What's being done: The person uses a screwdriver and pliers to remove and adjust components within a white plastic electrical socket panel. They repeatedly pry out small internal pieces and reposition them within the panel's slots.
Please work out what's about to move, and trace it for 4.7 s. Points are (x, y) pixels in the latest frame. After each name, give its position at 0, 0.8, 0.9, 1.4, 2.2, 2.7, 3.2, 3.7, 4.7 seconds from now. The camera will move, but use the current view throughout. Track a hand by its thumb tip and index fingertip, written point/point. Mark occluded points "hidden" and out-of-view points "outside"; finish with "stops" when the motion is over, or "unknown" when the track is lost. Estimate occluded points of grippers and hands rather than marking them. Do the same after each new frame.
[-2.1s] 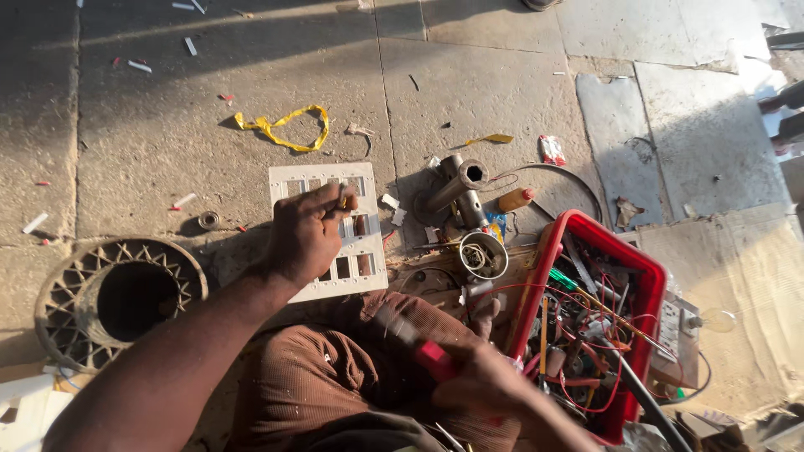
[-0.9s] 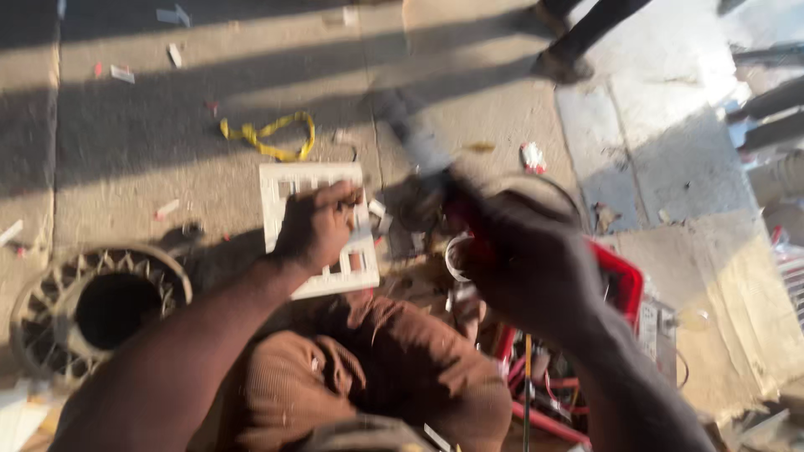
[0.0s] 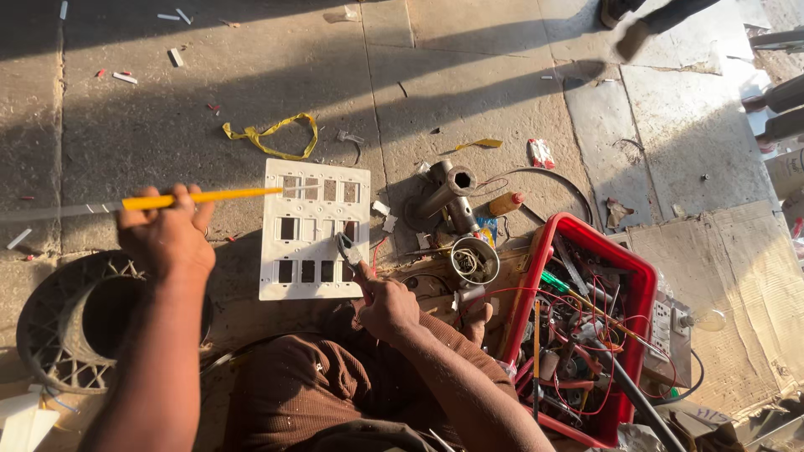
white plastic socket panel: (315, 230) (315, 230) (315, 230) (315, 230) (315, 230) (315, 230) (315, 230) (315, 230) (363, 254)
yellow screwdriver: (163, 201) (264, 197) (280, 204) (311, 211) (328, 195) (331, 188) (335, 189) (237, 200) (183, 322)
red-handled pliers: (358, 266) (358, 266) (359, 266) (359, 266) (407, 247) (378, 190) (401, 193) (406, 391) (436, 421)
left hand: (188, 183)/(155, 176) (282, 195)/(279, 185) (289, 200)/(289, 191) (299, 210)/(302, 202) (326, 193)/(334, 176) (342, 199)/(345, 177) (338, 193)/(345, 178) (265, 181)/(254, 170) (78, 300)/(62, 284)
right hand: (371, 306)/(363, 289) (369, 302)/(354, 270) (370, 303)/(355, 267) (370, 306)/(356, 273) (399, 283)/(397, 231) (450, 212)/(432, 176) (445, 233)/(402, 189) (419, 412)/(400, 381) (412, 267)/(401, 255)

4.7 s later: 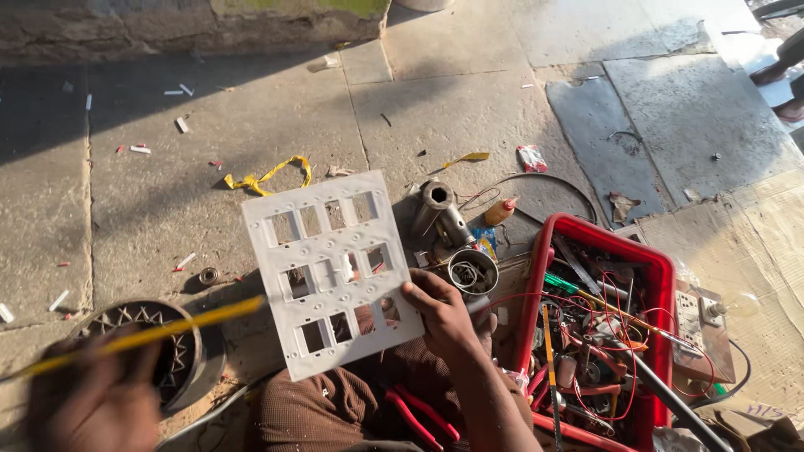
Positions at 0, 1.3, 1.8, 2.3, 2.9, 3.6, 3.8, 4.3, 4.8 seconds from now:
white plastic socket panel: (332, 274) (360, 304) (320, 362) (322, 354) (315, 379) (335, 341) (328, 340) (321, 340) (428, 323)
yellow screwdriver: (126, 342) (320, 437) (331, 420) stops
left hand: (96, 348)/(82, 335) (327, 430)/(318, 422) (231, 370)/(266, 336) (222, 363)/(273, 334) (284, 347)/(310, 319) (339, 314)/(336, 307) (336, 322)/(332, 316) (328, 332)/(321, 329) (294, 316)/(292, 313)
right hand: (406, 284)/(396, 273) (430, 301)/(416, 288) (416, 333)/(402, 309) (422, 334)/(412, 308) (403, 344)/(387, 327) (375, 354)/(355, 332) (373, 354)/(359, 322) (372, 357)/(362, 322) (384, 331)/(379, 317)

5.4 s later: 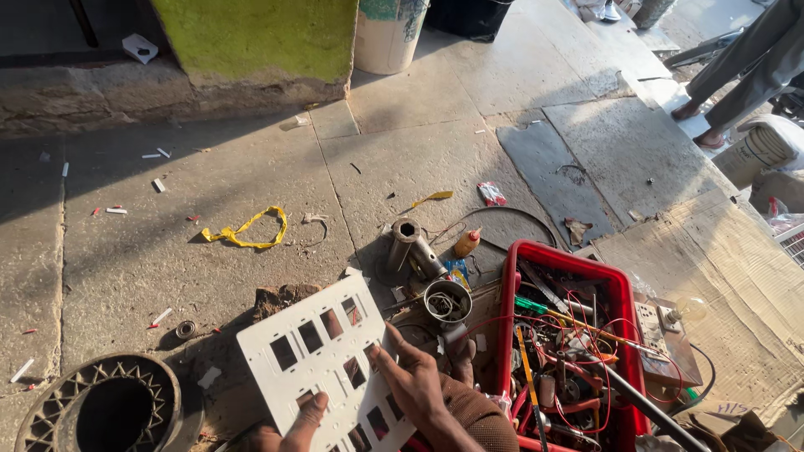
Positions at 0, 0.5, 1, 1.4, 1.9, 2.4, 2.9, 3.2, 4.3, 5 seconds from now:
white plastic socket panel: (329, 374) (311, 370) (305, 365) (394, 261) (401, 304) (282, 270) (286, 279) (300, 291) (307, 294) (309, 292)
yellow screwdriver: outside outside outside outside outside outside outside (340, 423) (225, 264) (259, 257)
rough wooden block: (284, 301) (284, 301) (284, 301) (284, 301) (304, 308) hidden hidden hidden hidden hidden
left hand: (334, 387)/(325, 380) (294, 386)/(306, 381) (284, 374)/(296, 375) (244, 309)/(252, 300) (294, 323)/(275, 267) (260, 307)/(243, 303) (283, 321)/(270, 327) (329, 430)/(318, 422) (238, 275)/(238, 266) (264, 269)/(273, 263)
right hand: (375, 354)/(383, 328) (395, 348)/(396, 316) (389, 357)/(391, 321) (478, 323)/(468, 307) (501, 368)/(494, 349) (351, 305)/(347, 297) (363, 316)/(375, 291) (369, 332)/(385, 307) (366, 343)/(372, 310) (367, 344)/(372, 311)

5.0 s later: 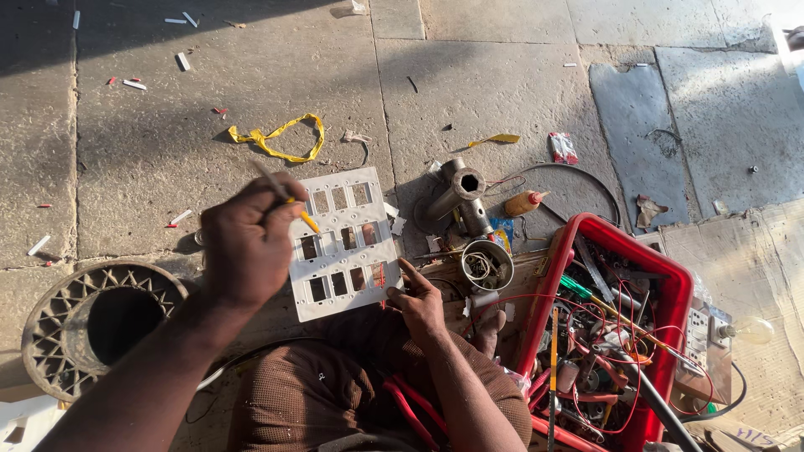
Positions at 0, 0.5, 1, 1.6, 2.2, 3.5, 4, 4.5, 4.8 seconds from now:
white plastic socket panel: (342, 242) (331, 258) stops
yellow screwdriver: (290, 202) (322, 192) (340, 187) (335, 190) (322, 178) (243, 255) (230, 246) (233, 241) (226, 230)
red-handled pliers: (412, 407) (406, 400) (436, 368) (381, 188) (471, 181) (369, 275) (374, 275) (355, 293) (350, 287)
left hand: (293, 203)/(304, 198) (332, 201)/(338, 191) (345, 198)/(357, 182) (350, 200)/(355, 184) (335, 195)/(347, 184) (262, 238)/(259, 219) (250, 228)/(252, 217) (252, 228)/(251, 216) (248, 220)/(250, 211)
right hand: (388, 291)/(399, 256) (395, 397)/(418, 398) (467, 413)/(459, 345) (440, 242)/(390, 170) (469, 258)/(464, 217) (381, 309)/(364, 277) (385, 306)/(373, 281) (367, 318)/(352, 287) (364, 327)/(351, 295)

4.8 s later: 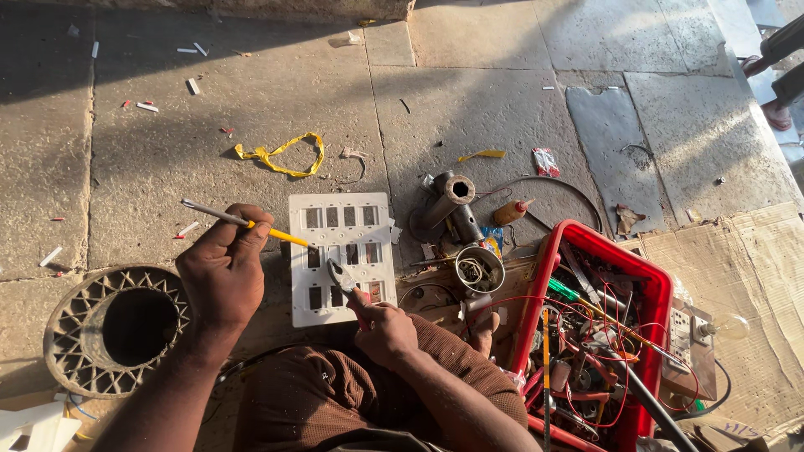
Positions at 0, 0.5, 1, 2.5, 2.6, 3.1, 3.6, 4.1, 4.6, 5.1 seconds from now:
yellow screwdriver: (251, 225) (276, 227) (295, 224) (340, 277) (347, 315) (229, 185) (225, 183) (346, 364) (276, 239) (289, 233)
red-handled pliers: (352, 293) (350, 294) (349, 292) (362, 305) (363, 304) (357, 298) (358, 295) (350, 286) stops
left hand: (262, 224)/(264, 215) (286, 229)/(290, 219) (301, 224)/(306, 215) (329, 271)/(348, 270) (333, 315)/(354, 317) (252, 163)/(253, 151) (223, 158)/(219, 148) (325, 309)/(337, 311) (284, 239)/(286, 231) (296, 235)/(301, 226)
right hand: (365, 332)/(352, 301) (361, 332)/(351, 308) (363, 335)/(351, 287) (366, 330)/(361, 299) (361, 329)/(358, 296) (359, 329)/(357, 301) (358, 328)/(360, 304) (350, 326)/(351, 300) (357, 327)/(346, 290) (360, 331)/(349, 297)

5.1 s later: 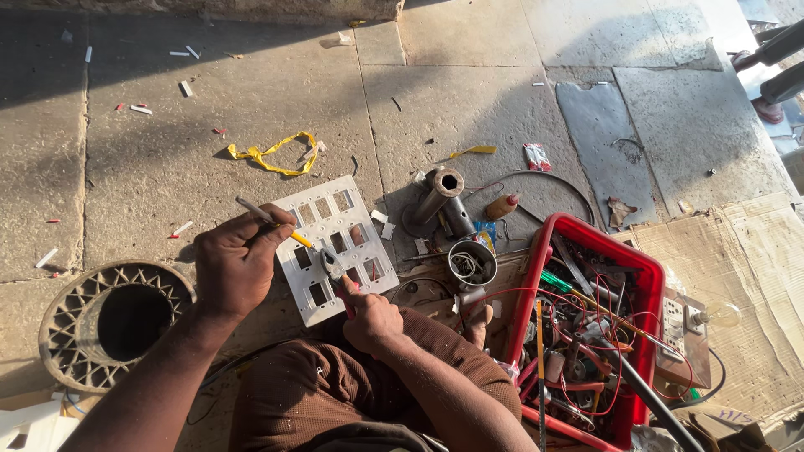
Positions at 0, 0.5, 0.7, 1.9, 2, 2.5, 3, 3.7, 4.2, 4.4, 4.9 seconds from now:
yellow screwdriver: (279, 225) (298, 223) (318, 204) (339, 279) (341, 285) (224, 173) (223, 215) (252, 221) (311, 219) (318, 198) (325, 213)
red-handled pliers: (343, 281) (345, 282) (375, 256) (379, 267) (361, 281) (347, 284) (350, 290) (352, 286) (351, 285) (386, 258) (357, 203)
left hand: (286, 227)/(291, 218) (306, 217)/(315, 216) (323, 209)/(332, 205) (327, 246)/(334, 241) (344, 272)/(358, 265) (228, 135)/(232, 132) (229, 211)/(229, 213) (267, 221)/(269, 214) (315, 216)/(325, 214) (321, 215)/(330, 207) (328, 220)/(331, 210)
right hand: (355, 325)/(344, 292) (357, 325)/(349, 295) (374, 289)/(366, 257) (390, 264)/(374, 251) (360, 303)/(352, 278) (347, 314)/(339, 272) (350, 309)/(357, 298) (358, 326)/(348, 282) (357, 318)/(352, 292) (390, 298)/(382, 260) (402, 241)/(344, 186)

